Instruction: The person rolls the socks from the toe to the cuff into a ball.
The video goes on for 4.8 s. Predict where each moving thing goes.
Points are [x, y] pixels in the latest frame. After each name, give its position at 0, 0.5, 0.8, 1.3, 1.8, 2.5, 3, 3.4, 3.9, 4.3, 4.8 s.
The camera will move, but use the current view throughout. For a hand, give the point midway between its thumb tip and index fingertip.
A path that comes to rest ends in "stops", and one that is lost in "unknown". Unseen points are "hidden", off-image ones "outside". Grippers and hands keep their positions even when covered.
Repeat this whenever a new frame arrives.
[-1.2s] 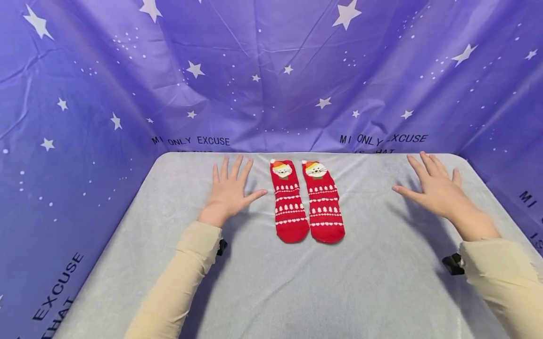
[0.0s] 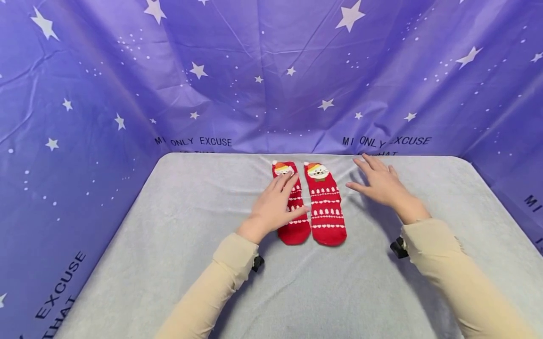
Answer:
red Christmas sock: [326, 204] [326, 204] [326, 204] [326, 204] [326, 204] [324, 198] [305, 195] [290, 200] [290, 203] stops
left hand: [307, 191] [323, 204] [327, 213] [323, 216] [319, 217] [320, 215] [299, 214] [286, 220] [286, 225] [286, 224] [295, 239]
right hand: [355, 170] [343, 172] [339, 174] [338, 174] [335, 177] [332, 169] [316, 161] [300, 166] [301, 177] [307, 185] [312, 220]

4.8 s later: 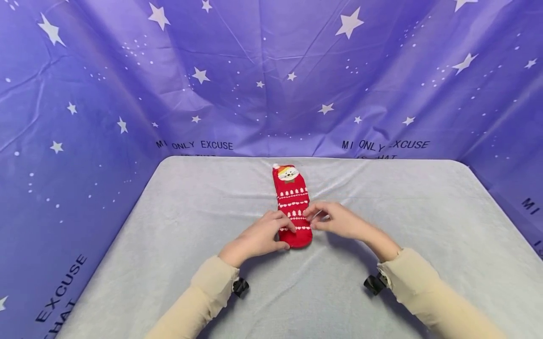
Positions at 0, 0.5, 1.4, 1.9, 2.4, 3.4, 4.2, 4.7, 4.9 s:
left hand: [296, 241] [293, 241] [289, 230] [288, 226] [288, 236] [284, 230] stops
right hand: [312, 223] [311, 241] [311, 232] [313, 227] [310, 234] [309, 230] stops

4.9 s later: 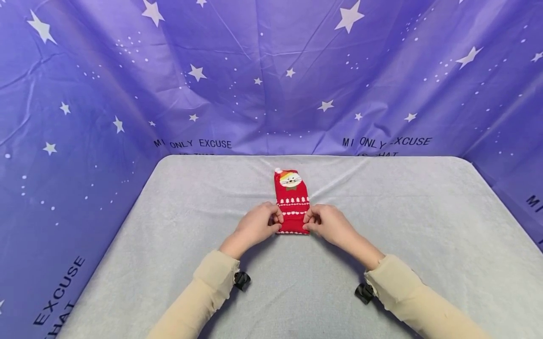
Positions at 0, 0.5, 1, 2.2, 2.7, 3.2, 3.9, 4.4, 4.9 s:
red Christmas sock: [293, 225] [292, 220] [292, 220] [293, 222] [292, 219] [293, 216] [292, 212] [291, 214] [291, 220]
left hand: [284, 226] [284, 223] [284, 222] [288, 223] [288, 217] [288, 214] [288, 211] [284, 213] [283, 218]
right hand: [310, 227] [309, 225] [309, 224] [312, 217] [307, 220] [307, 218] [307, 214] [305, 215] [305, 220]

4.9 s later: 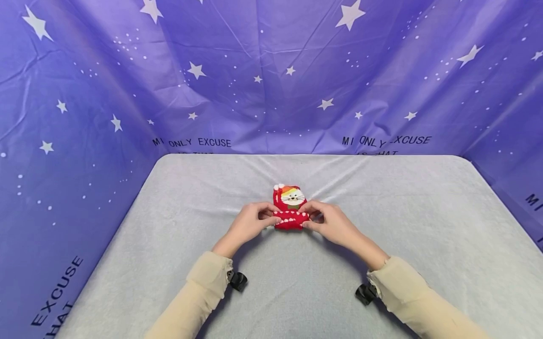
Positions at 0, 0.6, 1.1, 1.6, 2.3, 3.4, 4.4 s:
red Christmas sock: [291, 206] [291, 201] [291, 200] [291, 198] [291, 194] [290, 188] [292, 194]
red Christmas sock: [291, 219] [290, 213] [291, 209] [291, 206] [291, 198] [290, 188] [292, 194]
left hand: [283, 217] [286, 211] [286, 205] [287, 204] [287, 198] [283, 188] [290, 192]
right hand: [306, 219] [306, 209] [303, 208] [302, 204] [300, 195] [299, 188] [301, 192]

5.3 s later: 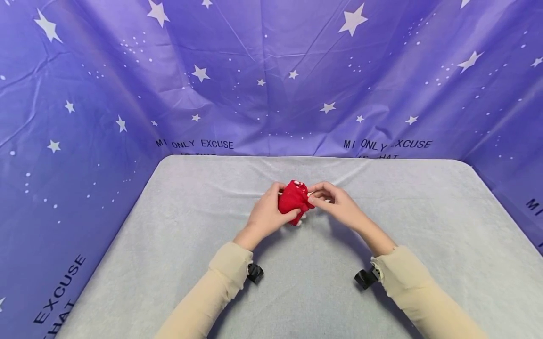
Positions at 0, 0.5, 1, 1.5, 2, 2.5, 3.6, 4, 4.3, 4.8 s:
red Christmas sock: [294, 202] [296, 201] [299, 201] [296, 202] [298, 200] [296, 203] [301, 213] [305, 223] stops
red Christmas sock: [294, 202] [296, 201] [299, 201] [296, 202] [298, 200] [296, 203] [301, 213] [305, 223] stops
left hand: [297, 200] [297, 195] [297, 194] [292, 202] [300, 200] [297, 197] [308, 211] [312, 222] [314, 220] [314, 217]
right hand: [313, 196] [315, 199] [317, 196] [310, 202] [311, 199] [308, 204] [320, 201] [322, 202] [318, 206] [314, 208]

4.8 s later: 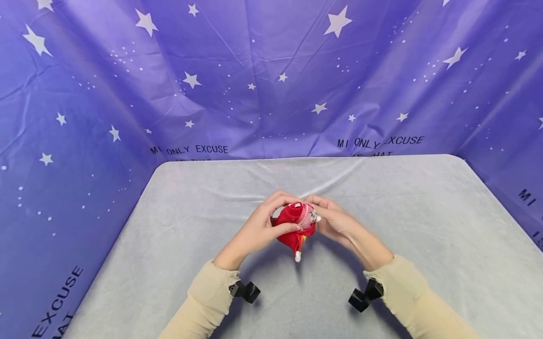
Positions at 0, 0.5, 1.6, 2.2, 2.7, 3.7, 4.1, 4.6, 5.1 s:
red Christmas sock: [296, 224] [285, 213] [276, 203] [282, 200] [276, 199] [286, 203] [287, 207] [287, 208] [290, 205]
red Christmas sock: [296, 224] [285, 213] [276, 203] [282, 200] [277, 199] [286, 203] [287, 206] [286, 207] [289, 203]
left hand: [307, 217] [289, 205] [282, 198] [283, 198] [279, 194] [290, 197] [289, 200] stops
right hand: [307, 208] [306, 209] [298, 210] [300, 208] [289, 221] [303, 208] stops

